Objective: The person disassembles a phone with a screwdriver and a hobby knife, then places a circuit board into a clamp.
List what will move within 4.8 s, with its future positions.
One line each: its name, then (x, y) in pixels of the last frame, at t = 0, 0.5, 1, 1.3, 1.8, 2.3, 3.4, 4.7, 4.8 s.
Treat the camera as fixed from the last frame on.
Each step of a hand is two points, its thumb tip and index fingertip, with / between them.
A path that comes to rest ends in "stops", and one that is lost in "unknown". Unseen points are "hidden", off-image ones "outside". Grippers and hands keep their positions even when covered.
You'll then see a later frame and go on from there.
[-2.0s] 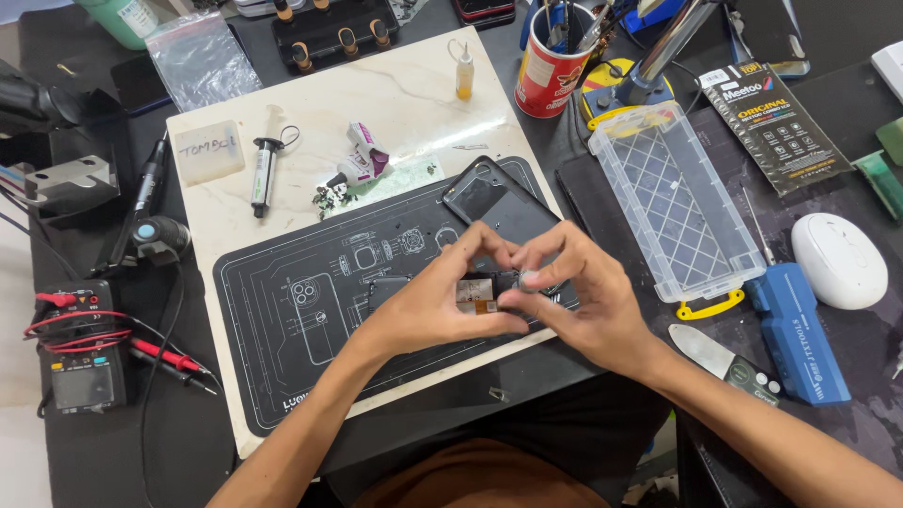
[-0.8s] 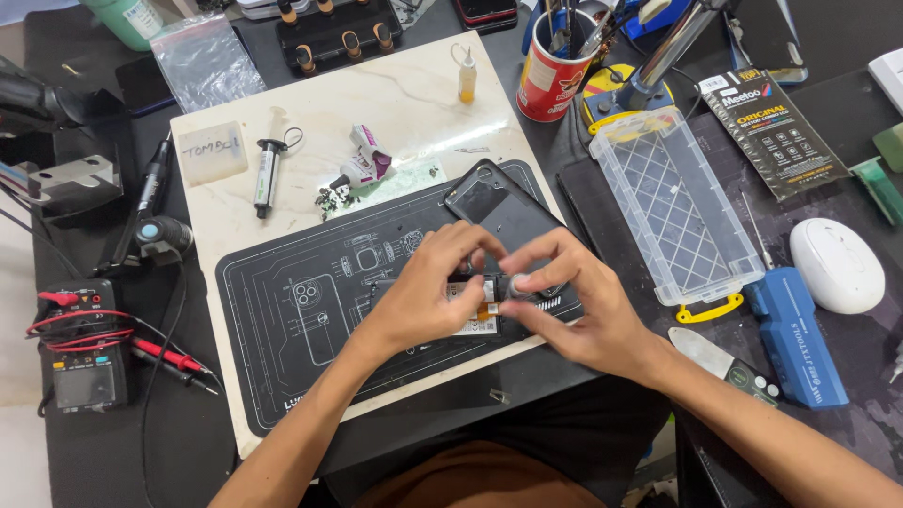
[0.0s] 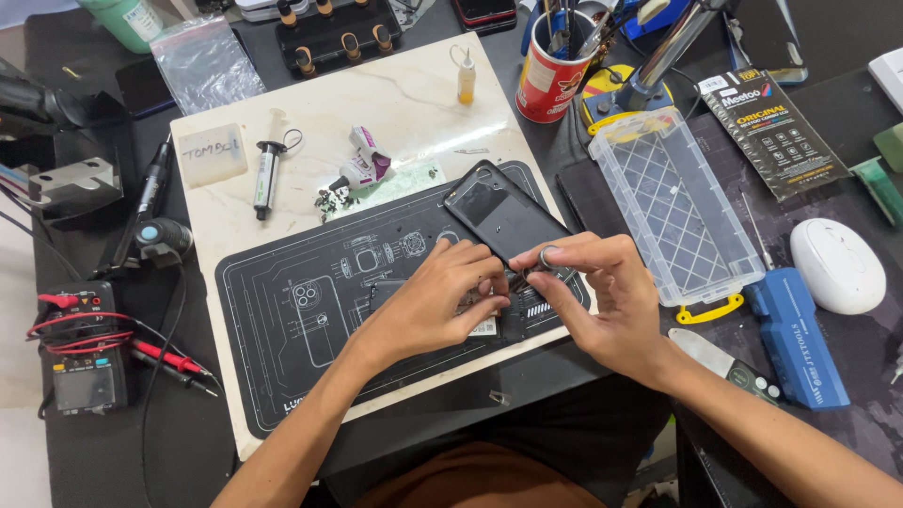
black and silver precision screwdriver: (532, 268) (545, 237) (597, 204) (574, 219) (529, 258) (517, 281) (523, 286) (509, 291) (505, 291)
opened phone with exposed battery: (453, 308) (453, 311) (453, 311) (454, 317) (427, 303) stops
left hand: (505, 310)/(496, 301) (502, 289)/(493, 280) (495, 255)/(499, 225) (488, 358)/(494, 281) (462, 333)/(464, 276) (470, 329)/(465, 274) (518, 318)/(533, 290) (515, 321)/(530, 293) (511, 317)/(528, 302)
right hand: (538, 284)/(556, 256) (543, 258)/(575, 200) (590, 224)/(649, 167) (567, 241)/(612, 182) (526, 284)/(551, 236) (511, 307)/(532, 265) (518, 299)/(538, 281) (524, 300)/(524, 288) (517, 303)/(514, 289)

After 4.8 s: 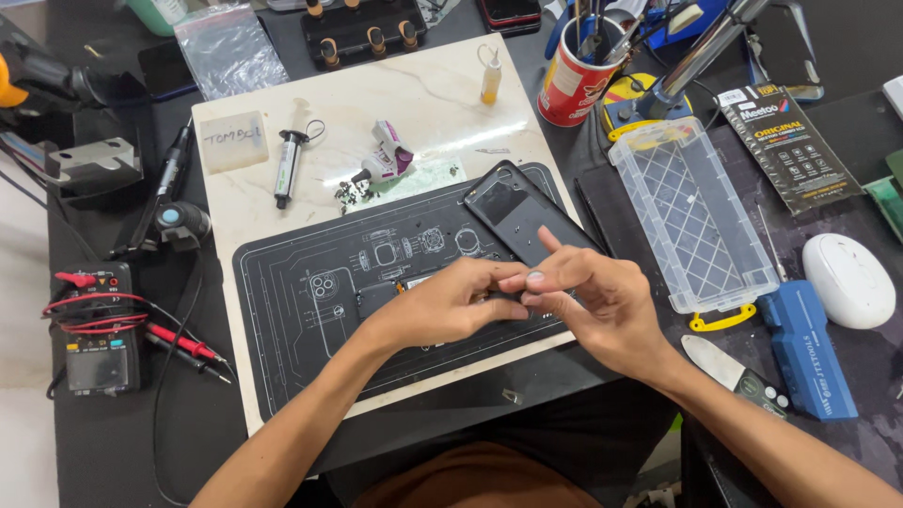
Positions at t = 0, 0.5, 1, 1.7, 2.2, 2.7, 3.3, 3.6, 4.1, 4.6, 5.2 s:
black and silver precision screwdriver: (523, 288) (528, 288) (528, 299) (526, 286) (528, 286) (540, 273) (614, 227) (544, 274) (536, 264) (528, 255) (519, 277)
left hand: (527, 315)/(544, 301) (540, 335)/(539, 290) (547, 330)/(526, 285) (528, 321)/(543, 268) (515, 339)/(501, 293) (517, 312)/(509, 301) (539, 237)/(539, 221) (497, 241)/(497, 229) (459, 236)/(463, 232) (467, 251)/(469, 245) (464, 254)/(466, 250)
right hand: (535, 301)/(533, 286) (533, 303)/(543, 288) (516, 314)/(534, 291) (543, 305)/(551, 283) (535, 305)/(541, 281) (558, 280)/(568, 253) (632, 233)/(662, 198) (551, 291)/(560, 264) (549, 275)/(560, 253) (545, 263)/(558, 243) (526, 287)/(537, 264)

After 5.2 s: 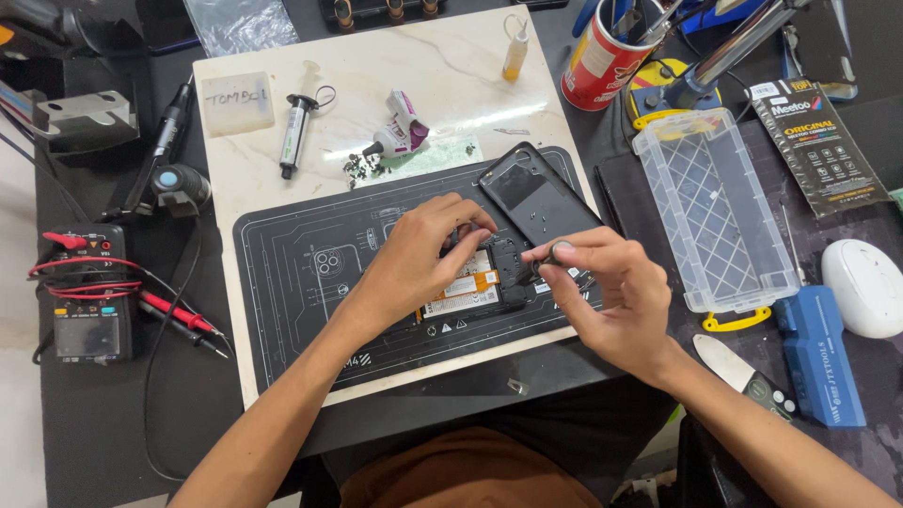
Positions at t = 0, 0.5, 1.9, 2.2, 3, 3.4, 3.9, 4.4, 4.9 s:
black and silver precision screwdriver: (545, 262) (543, 266) (361, 254) (355, 258) (348, 249) (347, 255) (347, 253) (349, 250) (338, 265)
left hand: (485, 235)/(487, 230) (418, 217)/(425, 209) (341, 264)/(349, 251) (342, 269)/(352, 259) (342, 276)/(361, 241) (384, 271)/(361, 241) (382, 274)/(352, 246) (340, 289)/(347, 258) (314, 282)/(347, 247)
right hand: (550, 273)/(567, 250) (554, 272)/(575, 251) (375, 262)/(374, 240) (358, 263)/(370, 242) (357, 247)/(361, 237) (346, 274)/(354, 246) (352, 259)/(352, 239) (355, 258)/(352, 239) (346, 286)/(349, 256)

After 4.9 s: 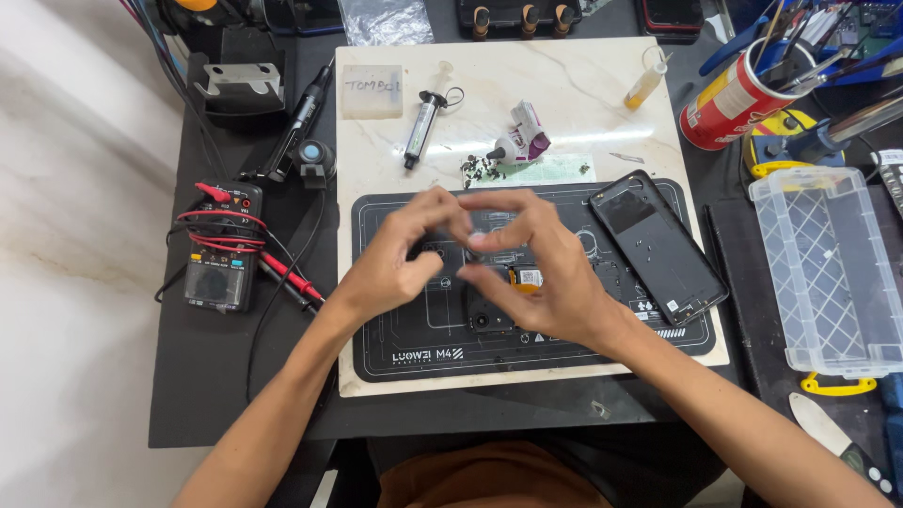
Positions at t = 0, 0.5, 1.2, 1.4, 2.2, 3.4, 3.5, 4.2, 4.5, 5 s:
black and silver precision screwdriver: (473, 250) (486, 236) (830, 126) (847, 130) (508, 304) (527, 304) (524, 301) (513, 306) (519, 308) (529, 301)
left hand: (435, 262)/(471, 235) (467, 283)/(468, 252) (609, 261)/(607, 243) (665, 272)/(648, 250) (456, 300)/(466, 284) (527, 374)/(536, 298) (519, 341)/(506, 316) (478, 296)/(489, 277) (488, 317)/(508, 286) (507, 342)/(500, 305)
right hand: (473, 272)/(488, 243) (496, 239)/(498, 207) (874, 130)/outside (890, 140)/outside (519, 317)/(521, 294) (525, 323)/(542, 304) (537, 321)/(543, 307) (530, 332)/(536, 311) (528, 337)/(543, 307) (545, 318)/(541, 294)

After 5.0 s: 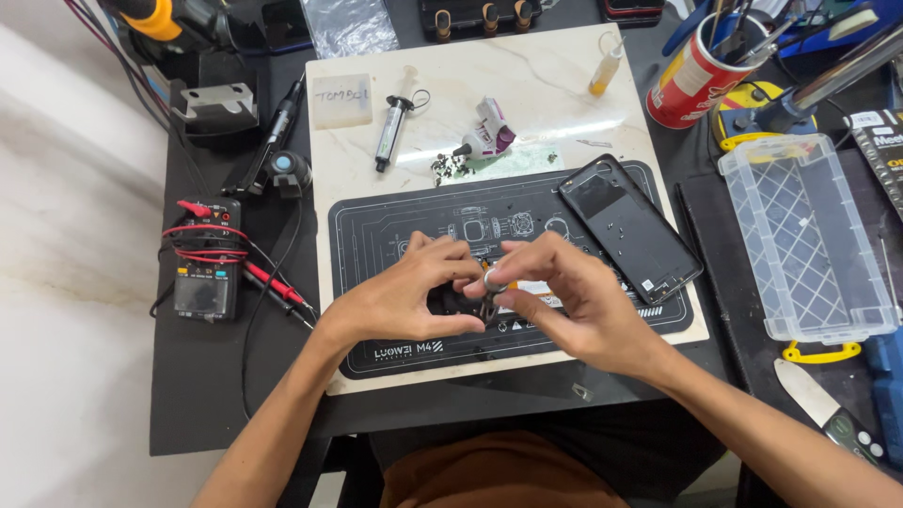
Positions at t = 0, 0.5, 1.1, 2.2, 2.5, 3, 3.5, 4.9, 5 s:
black and silver precision screwdriver: (490, 291) (688, 157) (612, 189) (491, 237) (488, 244) (476, 233) (476, 243) (477, 235) (477, 231)
left hand: (480, 334)/(473, 300) (584, 266)/(571, 249) (551, 200)/(550, 197) (462, 245)/(476, 235) (470, 256)/(485, 242) (481, 263)/(486, 241) (494, 266)/(478, 235) (465, 273)/(465, 251) (471, 275)/(469, 252)
right hand: (508, 306)/(499, 283) (718, 153)/(765, 109) (634, 188)/(657, 160) (505, 245)/(513, 226) (492, 250)/(507, 232) (485, 240)/(489, 226) (480, 259)/(491, 232) (485, 246)/(488, 223) (482, 248)/(491, 221)

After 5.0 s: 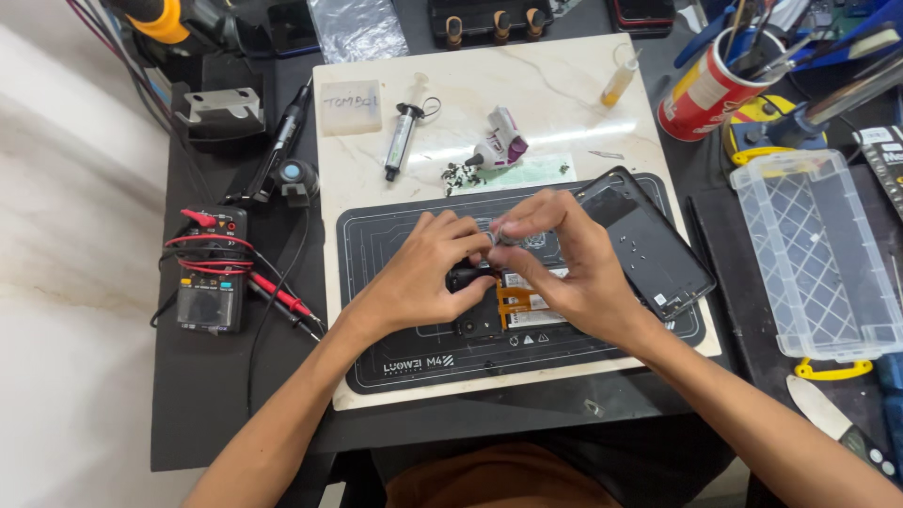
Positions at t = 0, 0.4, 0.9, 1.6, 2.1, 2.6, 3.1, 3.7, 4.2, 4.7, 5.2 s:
black and silver precision screwdriver: (495, 246) (544, 230) (869, 49) (802, 64) (752, 68) stops
silver hobby knife: hidden hidden hidden hidden (808, 63) (596, 204) (563, 275) (688, 248) (643, 257) (631, 264) (618, 271)
left hand: (485, 288)/(483, 264) (498, 263)/(493, 257) (639, 269)/(633, 259) (631, 283)/(620, 263) (556, 289)/(550, 269) (566, 276)/(537, 198) (578, 289)/(568, 270) (565, 344)/(565, 275) (561, 338)/(563, 273) stops
right hand: (501, 263)/(512, 237) (561, 229)/(573, 199) outside (858, 21)/(860, 4) (873, 36)/(883, 33) (701, 151)/(713, 138) (594, 286)/(586, 251) (639, 263)/(651, 247) (602, 276)/(606, 258) unknown

